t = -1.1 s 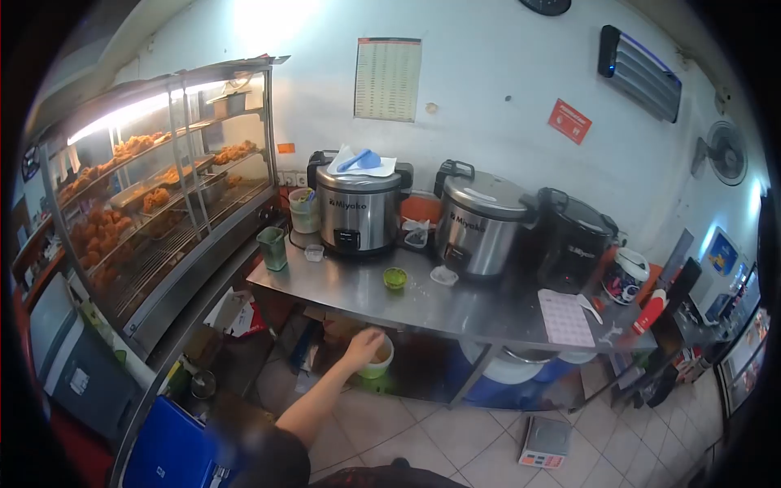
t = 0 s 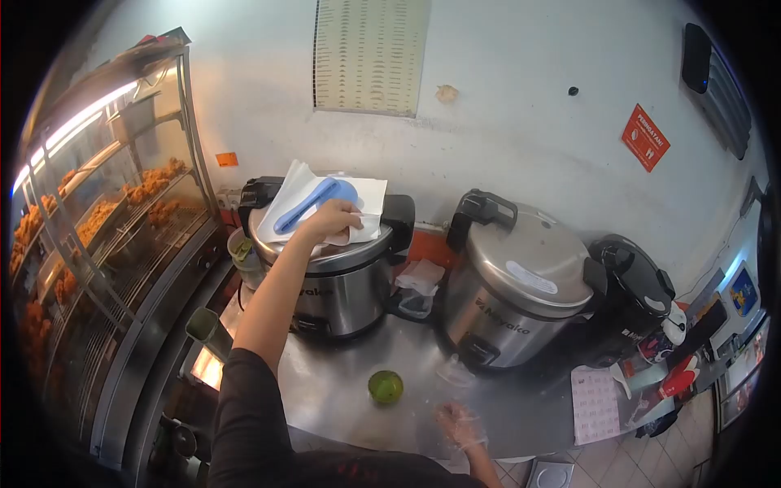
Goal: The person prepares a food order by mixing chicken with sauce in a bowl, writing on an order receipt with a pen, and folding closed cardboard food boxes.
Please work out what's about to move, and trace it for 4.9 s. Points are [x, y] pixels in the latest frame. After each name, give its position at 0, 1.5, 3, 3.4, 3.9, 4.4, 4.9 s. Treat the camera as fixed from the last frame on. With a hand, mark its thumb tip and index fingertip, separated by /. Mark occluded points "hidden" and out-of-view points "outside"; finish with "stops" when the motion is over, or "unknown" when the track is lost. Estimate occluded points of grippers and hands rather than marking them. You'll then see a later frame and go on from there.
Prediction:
white paper sheet: [336, 205] [316, 167] hidden hidden hidden hidden hidden
left hand: [362, 222]/[360, 221] [203, 200]/[239, 157] unknown
right hand: [438, 415]/[441, 409] [433, 439]/[431, 434] unknown

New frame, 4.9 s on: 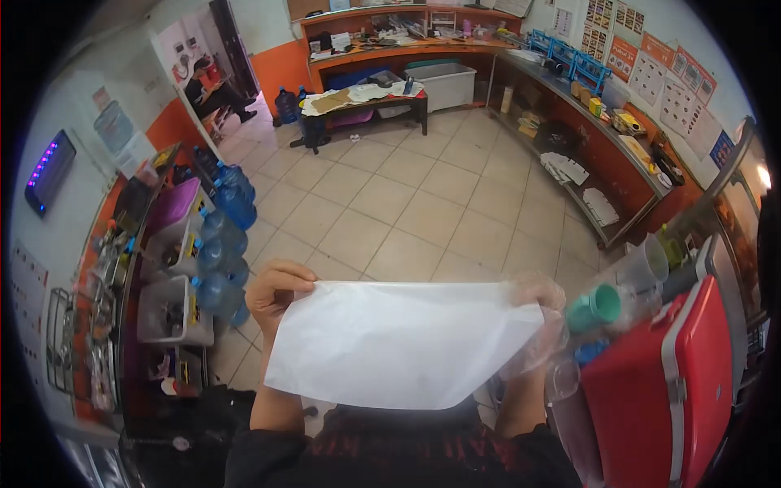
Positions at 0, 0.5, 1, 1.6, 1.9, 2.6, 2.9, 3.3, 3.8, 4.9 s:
white paper sheet: [400, 343] [474, 134] [553, 110] [569, 71] [576, 71] [601, 72] [604, 77] [598, 69] [599, 68] [602, 62]
left hand: [324, 294]/[307, 284] [446, 110]/[444, 108] [542, 90]/[542, 92] [551, 64]/[550, 65] [567, 59]/[567, 60] [591, 58]/[591, 56] [589, 70]/[588, 68] [588, 60]/[588, 58] [590, 58]/[589, 55] [593, 54]/[589, 48]
right hand: [518, 303]/[516, 302] [536, 140]/[543, 137] [585, 123]/[587, 131] [593, 78]/[594, 80] [601, 81]/[604, 85] [620, 85]/[622, 88] [622, 85]/[623, 88] [613, 79]/[620, 82] [618, 79]/[624, 81] [616, 76]/[619, 75]

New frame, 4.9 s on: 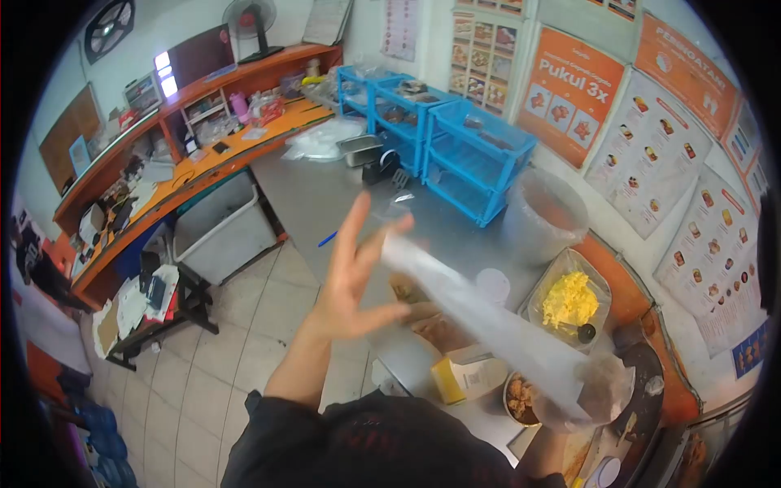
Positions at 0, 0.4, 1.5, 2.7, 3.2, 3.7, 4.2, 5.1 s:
white paper sheet: [488, 323] [499, 368] [471, 363] [458, 371] [453, 367] [478, 346] [479, 319] [526, 392]
left hand: [410, 294]/[388, 234] [420, 358]/[415, 318] [462, 335]/[425, 224] [451, 310]/[416, 218] [449, 309]/[421, 220] [429, 302]/[395, 215] [333, 330]/[394, 274] [465, 327]/[479, 334]
right hand: [556, 378]/[578, 357] [568, 278]/[583, 252] [514, 266]/[543, 211] [524, 270]/[519, 214] [531, 271]/[522, 205] [547, 263]/[537, 199] [564, 298]/[573, 266] [598, 405]/[590, 401]

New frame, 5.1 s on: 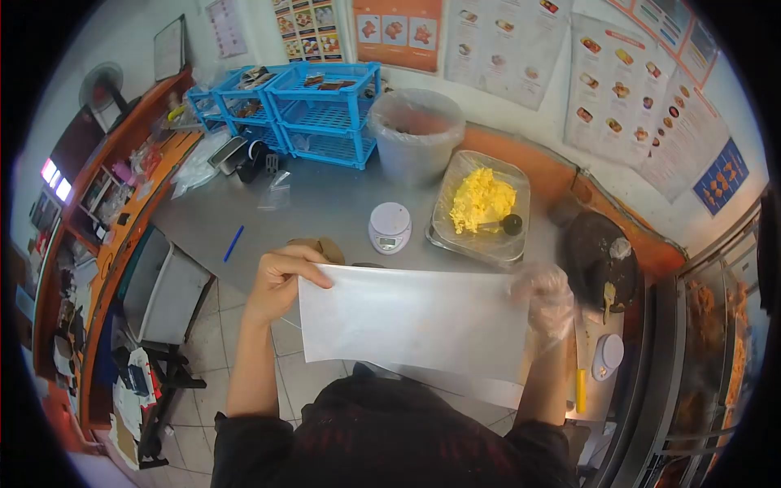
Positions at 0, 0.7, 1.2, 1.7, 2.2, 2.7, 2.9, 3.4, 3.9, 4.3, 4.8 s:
white paper sheet: [412, 320] [351, 260] [358, 283] [389, 301] [337, 250] [247, 228] [233, 232] [229, 241] [233, 247] [230, 245] [218, 237]
left hand: [314, 277]/[327, 280] [299, 232]/[302, 227] [305, 228]/[317, 213] [337, 247]/[348, 193] [265, 203]/[263, 155] [186, 222]/[177, 198] [173, 225]/[163, 205] [165, 226]/[167, 226] [164, 218]/[174, 223] [154, 225]/[168, 208] [159, 258]/[144, 225]
right hand: [525, 302]/[512, 301] [429, 291]/[427, 283] [455, 335]/[451, 322] [470, 356]/[480, 336] [461, 319]/[484, 298] [382, 257]/[393, 229] [372, 252]/[381, 224] [367, 259]/[370, 226] [364, 250]/[371, 223] [367, 247]/[379, 216] [355, 232]/[369, 208]

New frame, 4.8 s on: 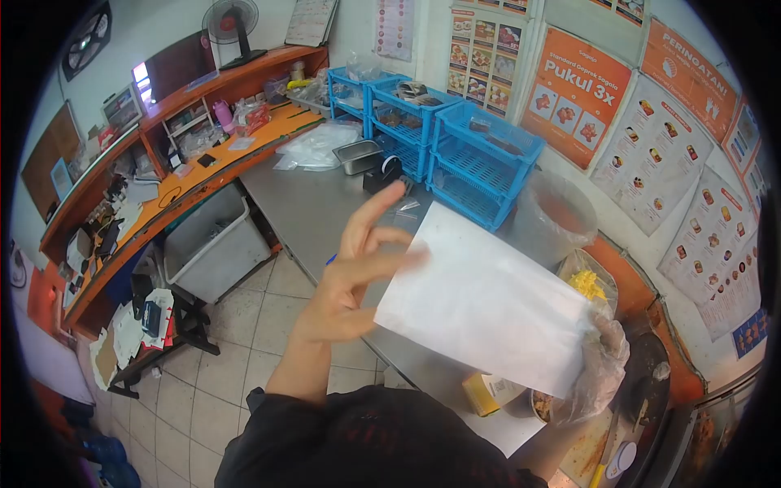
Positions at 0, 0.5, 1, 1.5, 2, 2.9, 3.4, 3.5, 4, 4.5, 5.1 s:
white paper sheet: [486, 299] [471, 304] [466, 368] [471, 354] [446, 359] [452, 358] [492, 333] [505, 332] [503, 361] [520, 373] [543, 392]
left hand: [406, 294]/[419, 250] [421, 259]/[417, 253] [459, 297]/[450, 265] [451, 292]/[445, 237] [439, 272]/[422, 219] [429, 300]/[412, 296] [444, 263]/[429, 271] [453, 264]/[442, 271] [463, 280]/[467, 292] [477, 318]/[491, 333] [466, 422]/[472, 417]
right hand: [589, 335]/[600, 319] [552, 347]/[553, 332] [576, 318]/[578, 285] [489, 326]/[497, 335] [495, 320]/[493, 328] [531, 362]/[521, 332] [546, 373]/[557, 356] [560, 375]/[569, 361] [595, 392]/[590, 385] [555, 410]/[570, 391] [561, 444]/[562, 440]

